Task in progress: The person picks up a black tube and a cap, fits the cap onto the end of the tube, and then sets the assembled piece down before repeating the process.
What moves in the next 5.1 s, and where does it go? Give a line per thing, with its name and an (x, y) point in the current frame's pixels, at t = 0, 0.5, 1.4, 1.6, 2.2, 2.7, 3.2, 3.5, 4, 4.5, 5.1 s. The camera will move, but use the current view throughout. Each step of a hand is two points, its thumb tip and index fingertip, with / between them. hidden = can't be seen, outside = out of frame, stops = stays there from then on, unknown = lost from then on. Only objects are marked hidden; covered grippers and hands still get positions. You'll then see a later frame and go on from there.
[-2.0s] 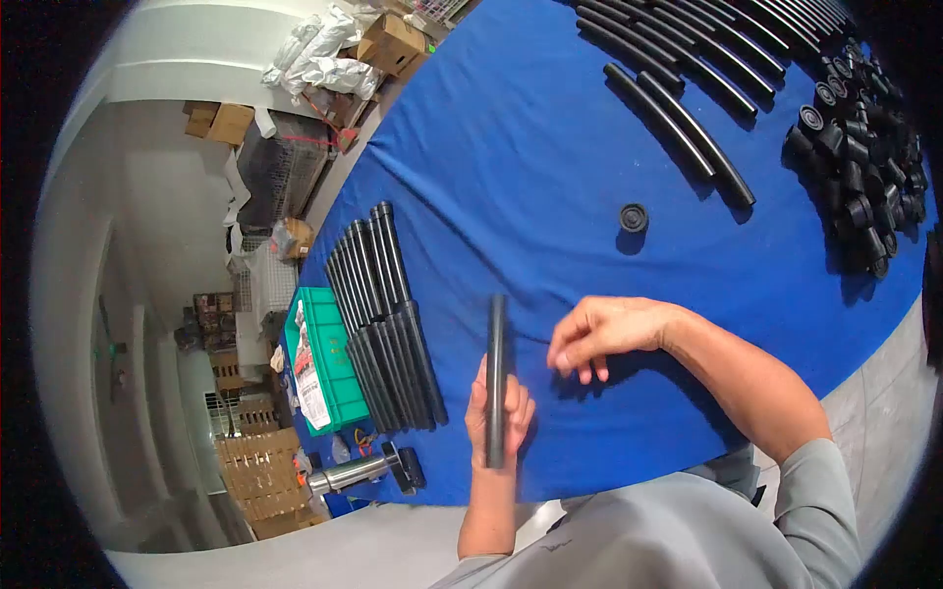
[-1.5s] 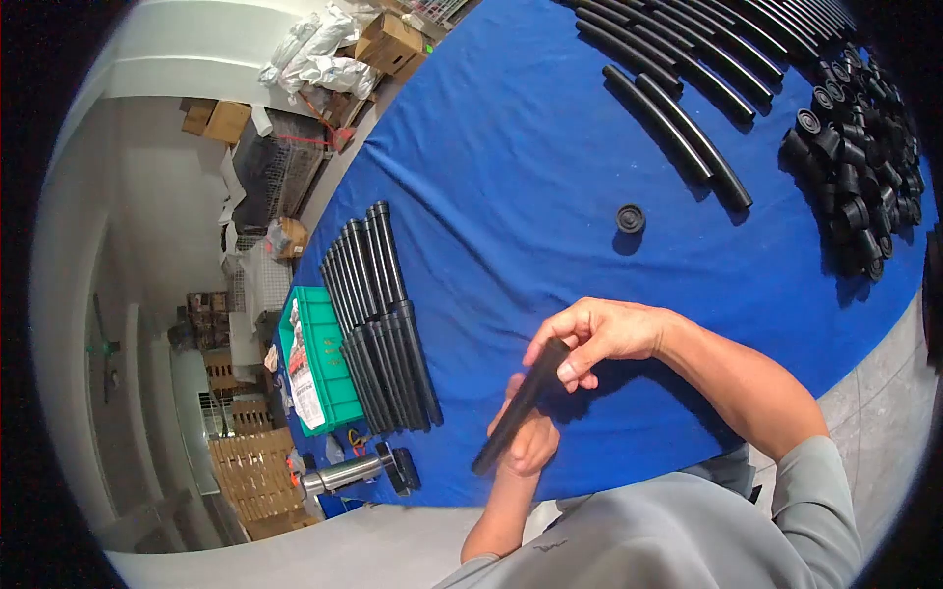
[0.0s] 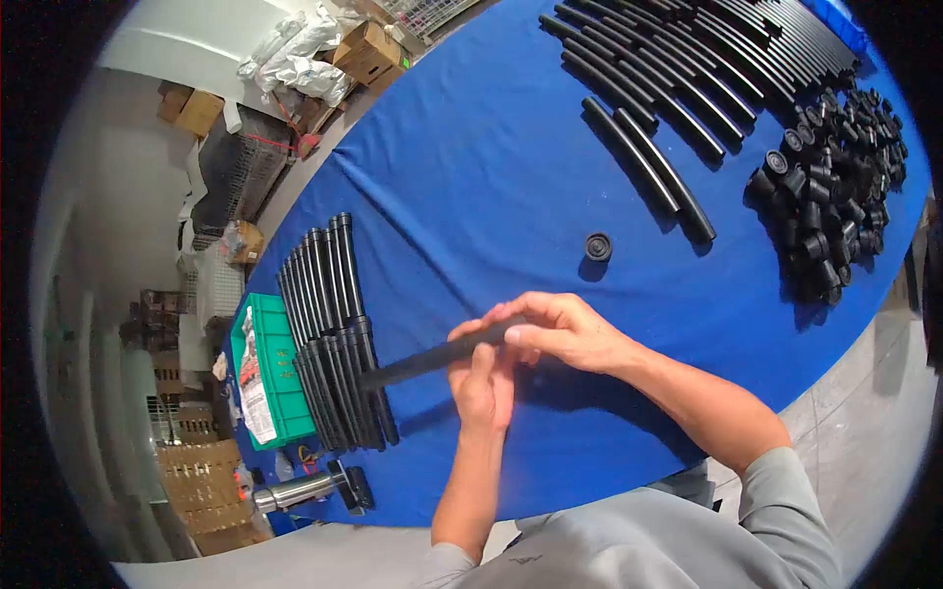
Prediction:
black plastic tube: (446, 353) (448, 320) (451, 319) (450, 320) (452, 320) (463, 313) (467, 315) (467, 314) (464, 313) (468, 314) (460, 316)
black round end cap: (597, 246) (585, 250) (531, 303) (531, 307) (528, 311) (544, 307) (548, 311) (547, 311) (544, 309) (543, 315) (530, 314)
left hand: (474, 348)/(476, 317) (472, 312)/(476, 295) (477, 313)/(477, 300) (477, 314)/(478, 301) (479, 313)/(484, 303) (456, 309)/(452, 299) (459, 309)/(461, 305) (461, 308)/(462, 302) (457, 308)/(454, 304) (459, 308)/(457, 302) (463, 308)/(465, 305)
right hand: (511, 332)/(496, 319) (578, 268)/(575, 234) (527, 321)/(524, 292) (527, 322)/(522, 293) (522, 325)/(516, 297) (529, 323)/(529, 292) (525, 330)/(524, 300) (526, 332)/(525, 303) (529, 340)/(525, 288) (521, 329)/(522, 300) (518, 329)/(517, 296)

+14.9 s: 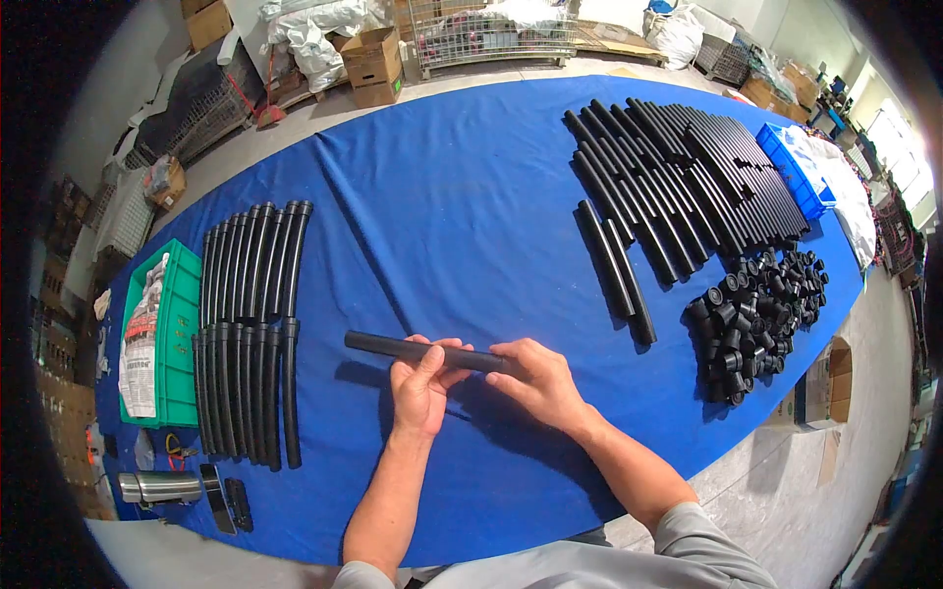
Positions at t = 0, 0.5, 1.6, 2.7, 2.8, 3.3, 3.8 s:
left hand: (434, 347)/(429, 339) (436, 349)/(430, 339) (433, 349)/(428, 340) (435, 351)/(424, 339) (437, 349)/(426, 339) (434, 350)/(426, 338) (448, 353)/(448, 342)
right hand: (492, 376)/(495, 345) (495, 374)/(496, 361) (493, 374)/(496, 349) (495, 369)/(491, 355) (496, 369)/(494, 352) (494, 372)/(493, 353) (504, 360)/(498, 356)

